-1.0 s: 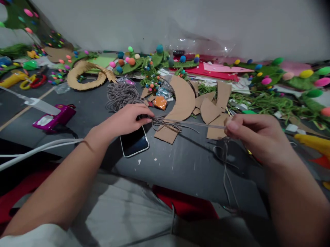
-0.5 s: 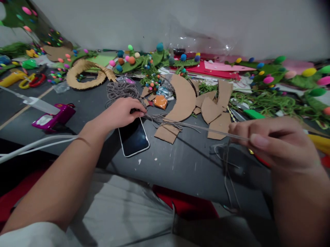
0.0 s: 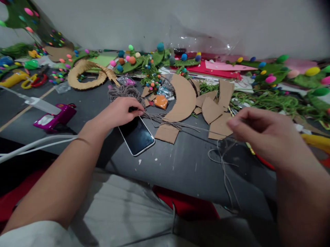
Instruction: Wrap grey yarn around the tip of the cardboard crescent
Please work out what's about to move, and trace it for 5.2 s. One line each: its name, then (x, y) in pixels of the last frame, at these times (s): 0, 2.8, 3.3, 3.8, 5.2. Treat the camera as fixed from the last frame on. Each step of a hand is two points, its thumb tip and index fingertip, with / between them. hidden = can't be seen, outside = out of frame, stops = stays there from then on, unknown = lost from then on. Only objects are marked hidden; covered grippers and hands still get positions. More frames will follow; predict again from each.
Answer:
grey yarn strand: (206, 130) (252, 101) (230, 136) (302, 107) (248, 120)
left hand: (143, 112)/(144, 113) (140, 110)/(139, 110) stops
right hand: (228, 121)/(237, 130) outside/(327, 87) (234, 134)/(233, 133) (323, 88)/(324, 103) (240, 121)/(251, 117)

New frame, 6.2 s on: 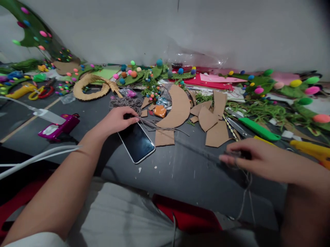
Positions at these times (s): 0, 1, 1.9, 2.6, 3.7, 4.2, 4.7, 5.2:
grey yarn strand: (229, 156) (158, 121) (158, 113) (179, 118) (253, 118) (289, 127) (248, 117) (139, 114)
right hand: (225, 160)/(234, 160) (158, 121)/(160, 124) (154, 111)/(160, 117) (170, 106)/(178, 115) (240, 114)/(261, 129) unknown

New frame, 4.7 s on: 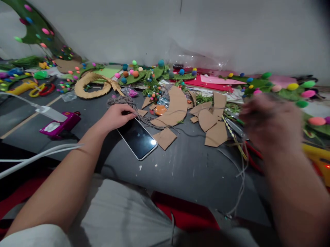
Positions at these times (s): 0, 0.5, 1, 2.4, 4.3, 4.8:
grey yarn strand: (247, 118) (141, 113) (142, 114) (232, 110) (265, 129) (294, 140)
left hand: (136, 115)/(137, 115) (137, 116)/(138, 116) (136, 116)/(137, 114) (136, 114)/(136, 114) (133, 112)/(133, 112) (129, 111)/(129, 111)

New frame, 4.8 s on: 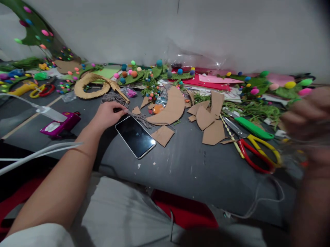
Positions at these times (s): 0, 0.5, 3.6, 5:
grey yarn strand: (289, 137) (202, 134) (238, 113) (197, 123)
left hand: (127, 111)/(127, 111) (140, 114)/(146, 105) (173, 104)/(172, 108) (194, 119)/(189, 123)

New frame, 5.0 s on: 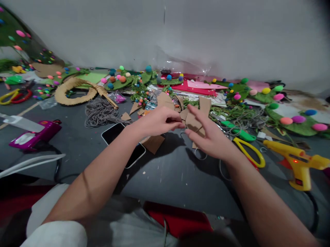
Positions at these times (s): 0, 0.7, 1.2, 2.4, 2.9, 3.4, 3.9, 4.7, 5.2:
grey yarn strand: (186, 129) (186, 126) (188, 125) (203, 122) (198, 123) (195, 121) (198, 120) (202, 151) (192, 133)
cardboard crescent: (166, 103) (166, 103) (165, 113) hidden (176, 137) (174, 137) (175, 135) (178, 166) (171, 153)
left hand: (182, 125)/(178, 129) (185, 125)/(180, 128) (167, 108)/(163, 109) unknown
right hand: (186, 131)/(185, 106) (186, 133)/(185, 113) (189, 125)/(187, 128) (205, 123)/(206, 123) (199, 127)/(199, 127) (197, 128)/(198, 128) (200, 122)/(200, 127) (196, 145)/(196, 148) (192, 130)/(194, 137)

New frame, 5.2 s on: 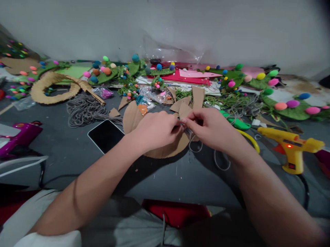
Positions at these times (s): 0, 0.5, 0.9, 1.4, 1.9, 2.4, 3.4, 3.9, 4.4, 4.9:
grey yarn strand: (185, 125) (186, 116) (191, 110) (196, 112) (200, 146) (184, 134) (180, 126) (179, 124) (187, 112) (189, 107)
cardboard crescent: (162, 148) (162, 138) (164, 134) (166, 140) (168, 163) (161, 154) (156, 148) (156, 144) (159, 136) (161, 131)
left hand: (183, 127)/(173, 132) (181, 113)/(170, 123) (180, 105)/(170, 118) (186, 112)/(173, 123) (193, 144)/(183, 149) (181, 137)/(172, 142) (176, 129)/(169, 135) (174, 123)/(167, 131) (177, 111)/(167, 119) (181, 106)/(170, 115)
right hand: (184, 122)/(187, 129) (191, 125)/(186, 125) (198, 119)/(194, 116) (195, 126)/(195, 125) (188, 139)/(186, 142) (190, 133)/(186, 137) (180, 125)/(179, 127) (181, 128)/(180, 130) (192, 123)/(192, 125) (194, 115)/(193, 117)

